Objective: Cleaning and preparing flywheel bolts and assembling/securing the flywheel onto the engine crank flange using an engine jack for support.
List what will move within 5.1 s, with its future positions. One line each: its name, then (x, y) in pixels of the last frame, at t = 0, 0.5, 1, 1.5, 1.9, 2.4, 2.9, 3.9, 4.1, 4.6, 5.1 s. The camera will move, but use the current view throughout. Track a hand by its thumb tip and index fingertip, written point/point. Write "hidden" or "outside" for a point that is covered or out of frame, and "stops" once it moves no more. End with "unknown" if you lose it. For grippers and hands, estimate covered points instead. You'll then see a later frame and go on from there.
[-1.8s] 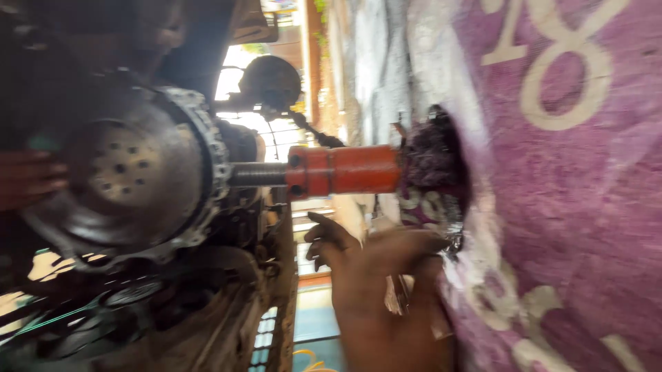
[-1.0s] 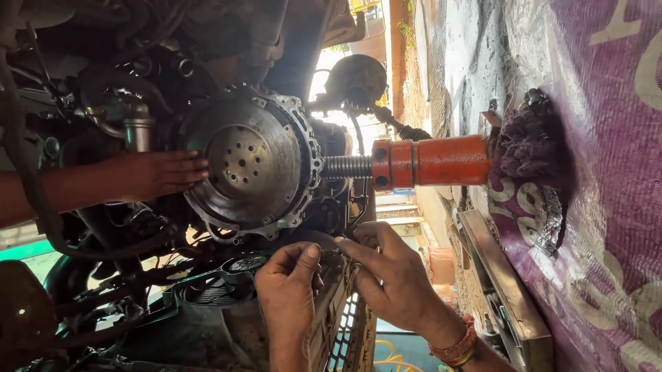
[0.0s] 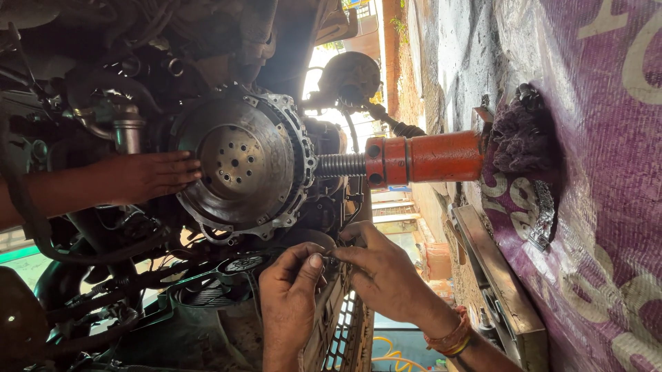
dark flywheel bolt: (327, 255) (327, 255) (331, 257) (338, 253) (332, 258) (329, 257) (322, 254) hidden hidden (236, 182) (205, 179)
left hand: (318, 255)/(324, 252) (314, 247)/(320, 252) (320, 238)/(324, 261) (328, 256)/(336, 251) (320, 246)/(327, 263) (319, 243)/(326, 270) (308, 243)/(314, 267) (288, 237)/(293, 238) (249, 215)/(246, 209) (238, 184)/(231, 179) (204, 181)/(192, 176)
right hand: (359, 273)/(335, 252) (352, 278)/(329, 256) (343, 273)/(333, 254) (348, 258)/(341, 249) (346, 270)/(336, 249) (351, 272)/(330, 255) (359, 266)/(343, 240) (362, 268)/(343, 251) (375, 249)/(363, 226) (378, 246)/(369, 217) (382, 254)/(373, 228)

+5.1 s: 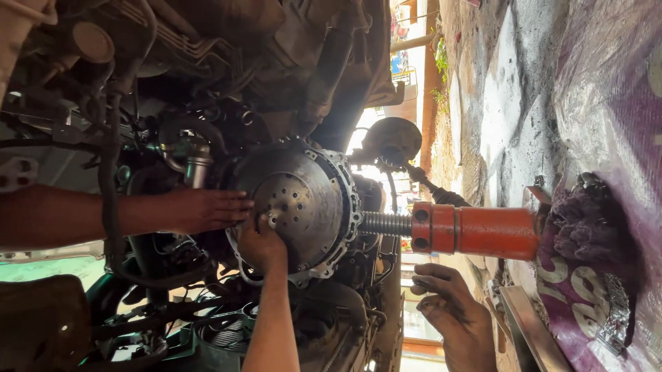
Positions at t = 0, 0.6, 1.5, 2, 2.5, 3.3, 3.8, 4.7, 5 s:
left hand: (264, 216)/(254, 210) (269, 210)/(261, 204) (268, 201)/(253, 210) (271, 210)/(256, 201) (272, 209)/(257, 202) (268, 206)/(259, 213) (274, 204)/(253, 200) (253, 205)/(244, 203) (256, 200)/(244, 197)
right hand: (428, 309)/(420, 282) (427, 309)/(421, 281) (432, 308)/(425, 278) (432, 310)/(426, 279) (431, 310)/(425, 277) (431, 308)/(427, 276) (437, 313)/(431, 277) (439, 303)/(432, 267) (442, 303)/(435, 267)

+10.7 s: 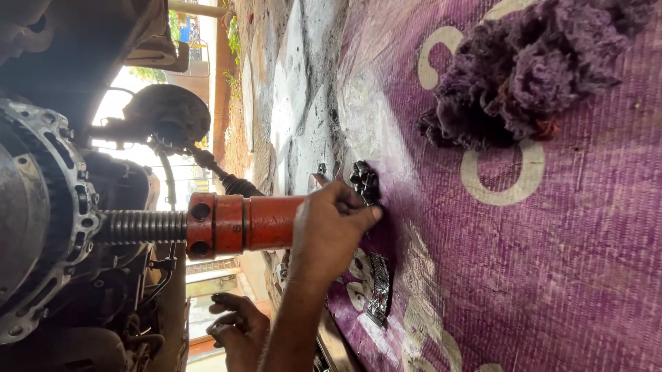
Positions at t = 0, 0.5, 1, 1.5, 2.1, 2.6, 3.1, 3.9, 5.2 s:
dark flywheel bolt: (370, 205) (292, 236) (151, 283) (149, 305) (155, 300) (160, 293) (168, 290) (159, 296) (152, 296)
left hand: (380, 216)/(361, 213) (281, 230)/(285, 207) (143, 277)/(145, 275) (134, 288)/(134, 297) (148, 282)/(150, 293) (151, 279)/(156, 289) (147, 284)/(154, 281) (143, 275)/(149, 305) (141, 276)/(146, 300)
right hand: (218, 329)/(216, 300) (248, 297)/(247, 276) (202, 328)/(193, 282) (189, 345)/(165, 304) (190, 338)/(170, 295) (192, 338)/(175, 284) (191, 339)/(175, 291) (187, 340)/(167, 293) (185, 343)/(161, 294)

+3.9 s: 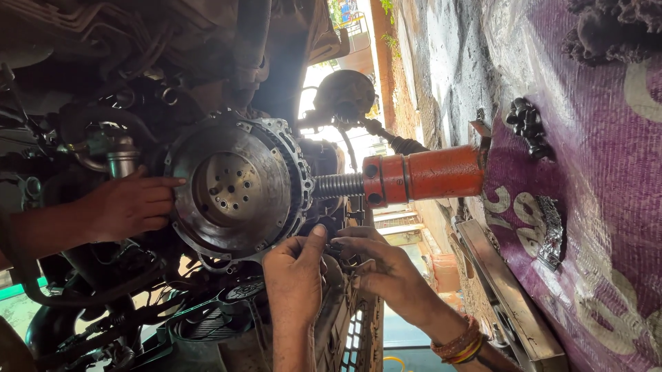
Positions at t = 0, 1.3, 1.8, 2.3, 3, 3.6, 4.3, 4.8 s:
dark flywheel bolt: (332, 246) (328, 246) (319, 256) (332, 248) (336, 252) (215, 228) (216, 207) (222, 208)
left hand: (320, 229)/(326, 253) (318, 230)/(324, 248) (309, 235)/(315, 247) (325, 254)/(329, 242) (327, 250)/(330, 245) (223, 231)/(217, 224) (218, 206)/(209, 205) (223, 209)/(216, 202)
right hand: (357, 282)/(337, 244) (357, 284)/(334, 244) (354, 277)/(330, 250) (369, 268)/(344, 235) (356, 284)/(338, 246) (373, 270)/(355, 237) (371, 270)/(360, 229) (373, 267)/(364, 228)

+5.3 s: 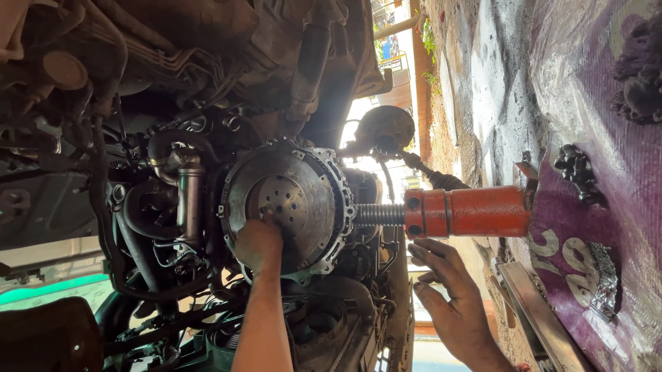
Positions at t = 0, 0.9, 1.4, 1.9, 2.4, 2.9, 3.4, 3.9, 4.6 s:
left hand: (272, 211)/(261, 232) (276, 210)/(264, 228) (272, 211)/(266, 228) (271, 219)/(265, 229) (278, 217)/(269, 223) (279, 212)/(262, 217) (278, 212)/(269, 222) stops

